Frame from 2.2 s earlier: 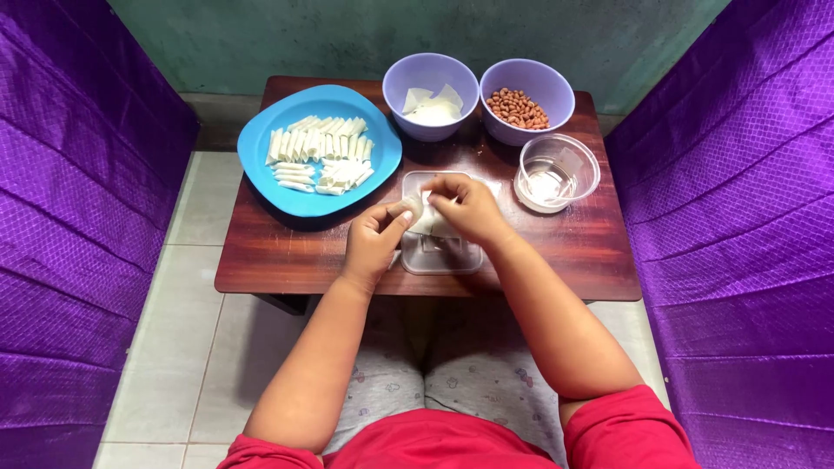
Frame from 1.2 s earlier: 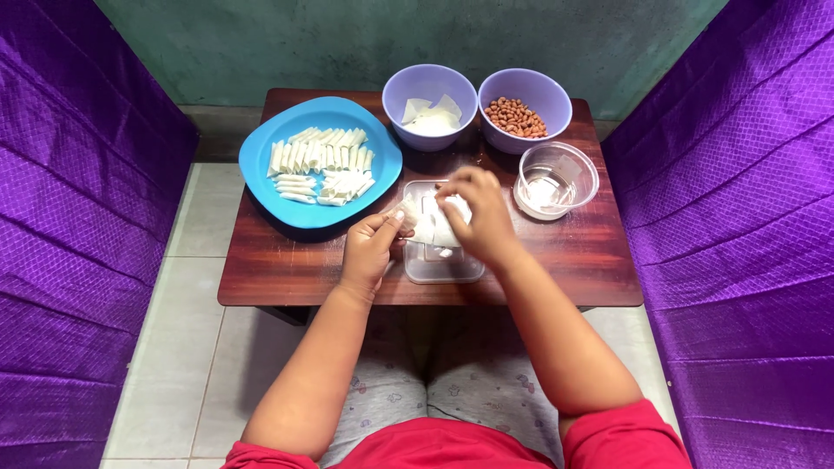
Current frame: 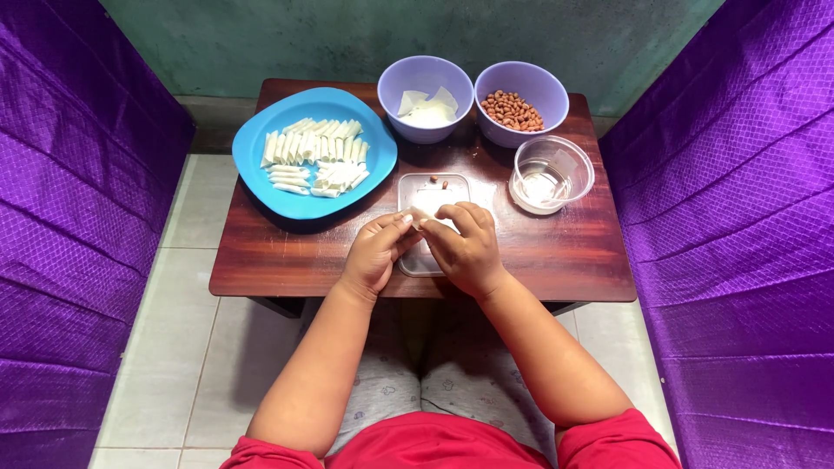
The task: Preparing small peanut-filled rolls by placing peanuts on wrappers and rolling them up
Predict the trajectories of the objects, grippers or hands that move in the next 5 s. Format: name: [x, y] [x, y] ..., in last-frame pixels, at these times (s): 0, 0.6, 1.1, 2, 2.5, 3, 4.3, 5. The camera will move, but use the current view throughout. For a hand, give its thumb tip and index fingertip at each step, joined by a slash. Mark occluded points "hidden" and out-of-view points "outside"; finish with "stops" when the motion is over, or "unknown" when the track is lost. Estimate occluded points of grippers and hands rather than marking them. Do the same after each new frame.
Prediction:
left hand: [413, 217]/[420, 213] [425, 232]/[423, 211] [420, 225]/[422, 219] [420, 225]/[420, 216] [421, 223]/[424, 215] [417, 224]/[423, 217] [423, 229]/[427, 221] [426, 229]/[425, 216]

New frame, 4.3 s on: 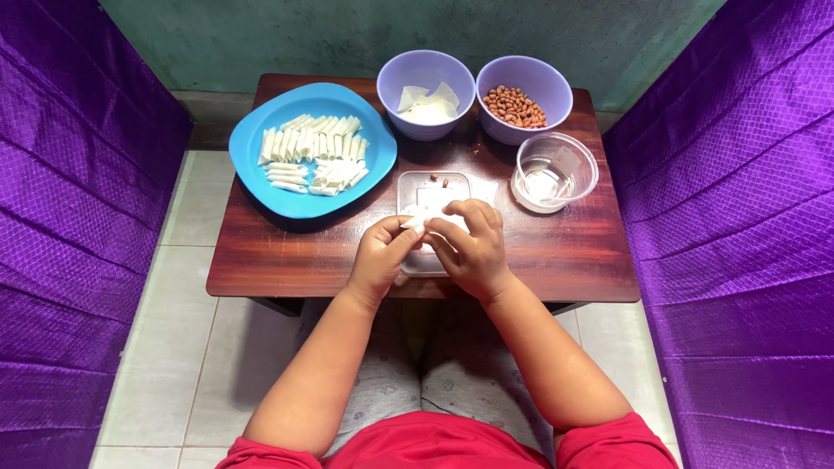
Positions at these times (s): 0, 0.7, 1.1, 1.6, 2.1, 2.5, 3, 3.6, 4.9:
white wrapper (peanut roll): [417, 223] [420, 221] [419, 221] [419, 223] [421, 223] [417, 224] [356, 208] [319, 191] [319, 191]
left hand: [423, 228]/[427, 220] [427, 228]/[425, 215] [424, 229]/[424, 224] [424, 227]/[422, 223] [423, 226]/[423, 214] [422, 226]/[421, 215] [344, 207]/[345, 201] [288, 185]/[295, 168] [306, 190]/[308, 176]
right hand: [426, 233]/[430, 225] [429, 230]/[431, 223] [428, 228]/[433, 215] [426, 233]/[428, 225] [427, 230]/[428, 223] [424, 232]/[426, 227] [366, 209]/[368, 202] [327, 165]/[325, 164] [335, 168]/[321, 165]

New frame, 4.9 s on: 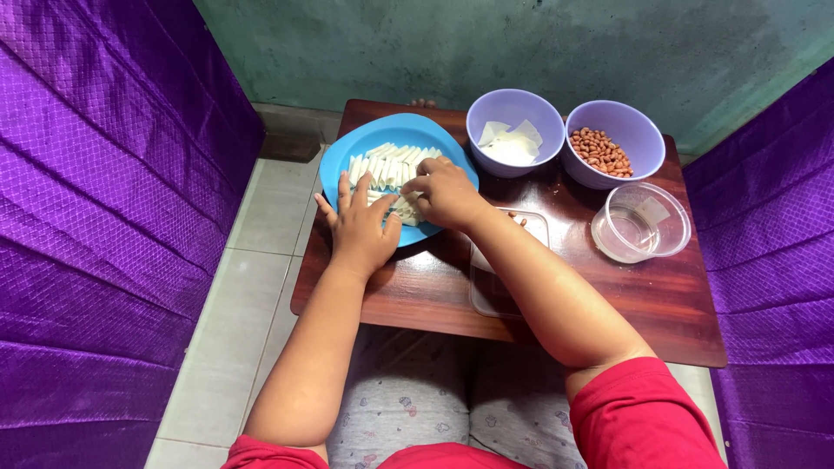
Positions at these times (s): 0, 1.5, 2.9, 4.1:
white wrapper (peanut roll): hidden [516, 257] [506, 249] [508, 237]
left hand: [395, 219]/[395, 203] [494, 262]/[490, 248] [512, 243]/[513, 239] [499, 243]/[501, 246]
right hand: [420, 197]/[406, 192] [533, 239]/[523, 224] [502, 262]/[501, 258] [536, 239]/[538, 235]

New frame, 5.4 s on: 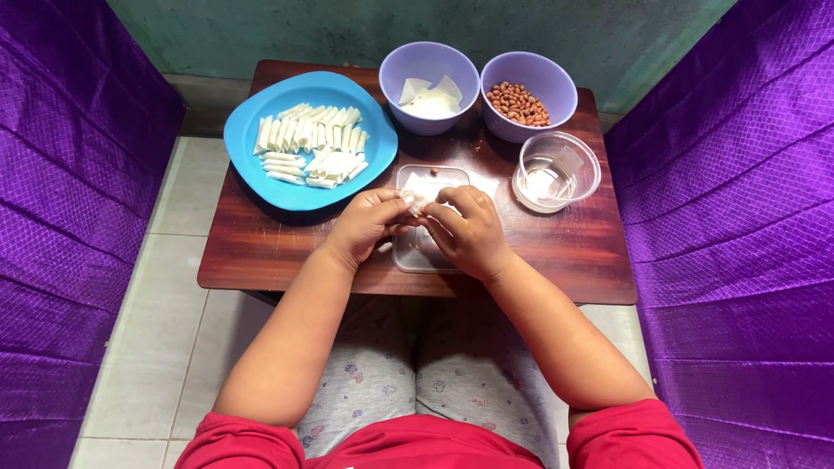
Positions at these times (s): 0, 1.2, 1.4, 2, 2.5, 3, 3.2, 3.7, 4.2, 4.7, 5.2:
left hand: [414, 201]/[419, 203] [422, 212]/[422, 205] [420, 215]/[421, 205] [420, 214]/[421, 204] [420, 209]/[423, 203] [414, 204]/[421, 200] [414, 202]/[421, 202] [425, 216]/[428, 205] [425, 214]/[429, 200] [429, 220]/[432, 202] [426, 214]/[429, 204]

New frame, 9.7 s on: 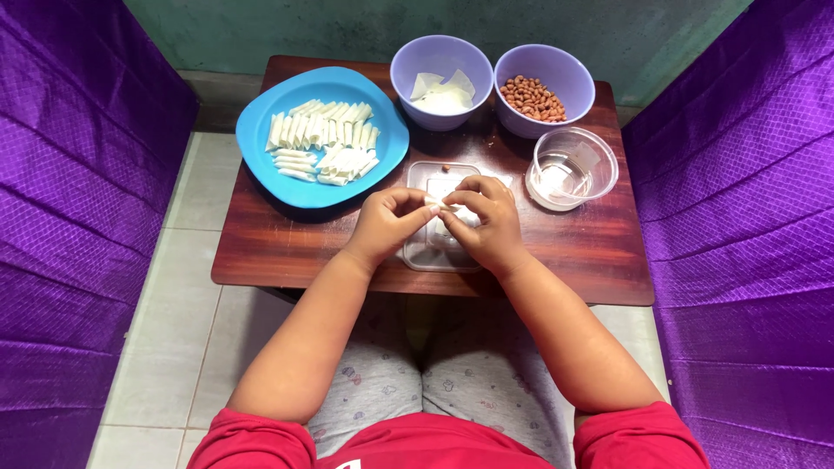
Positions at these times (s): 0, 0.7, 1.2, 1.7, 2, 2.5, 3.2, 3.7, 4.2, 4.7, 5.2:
white wrapper (peanut roll): [435, 203] [387, 186] [292, 173] stops
white wrapper sheet: hidden hidden hidden hidden hidden [458, 226] [455, 237] [455, 232] [444, 212] [454, 210] [454, 213]
left hand: [435, 210]/[437, 197] [289, 172]/[287, 158] [256, 164]/[270, 159] [259, 161]/[279, 156] [253, 166]/[270, 152] [394, 223]/[388, 202] [451, 231]/[445, 228] [444, 229]/[442, 217] [440, 213]/[442, 218] [433, 212]/[435, 207] [438, 229]/[442, 226]
right hand: [439, 210]/[445, 202] [391, 193]/[402, 182] [299, 166]/[304, 162] [303, 170]/[303, 164] [322, 144]/[322, 139] [474, 221]/[475, 212] [461, 233]/[462, 228] [471, 225]/[470, 219] [461, 222]/[467, 197] [517, 103]/[507, 89] [518, 107]/[522, 106]

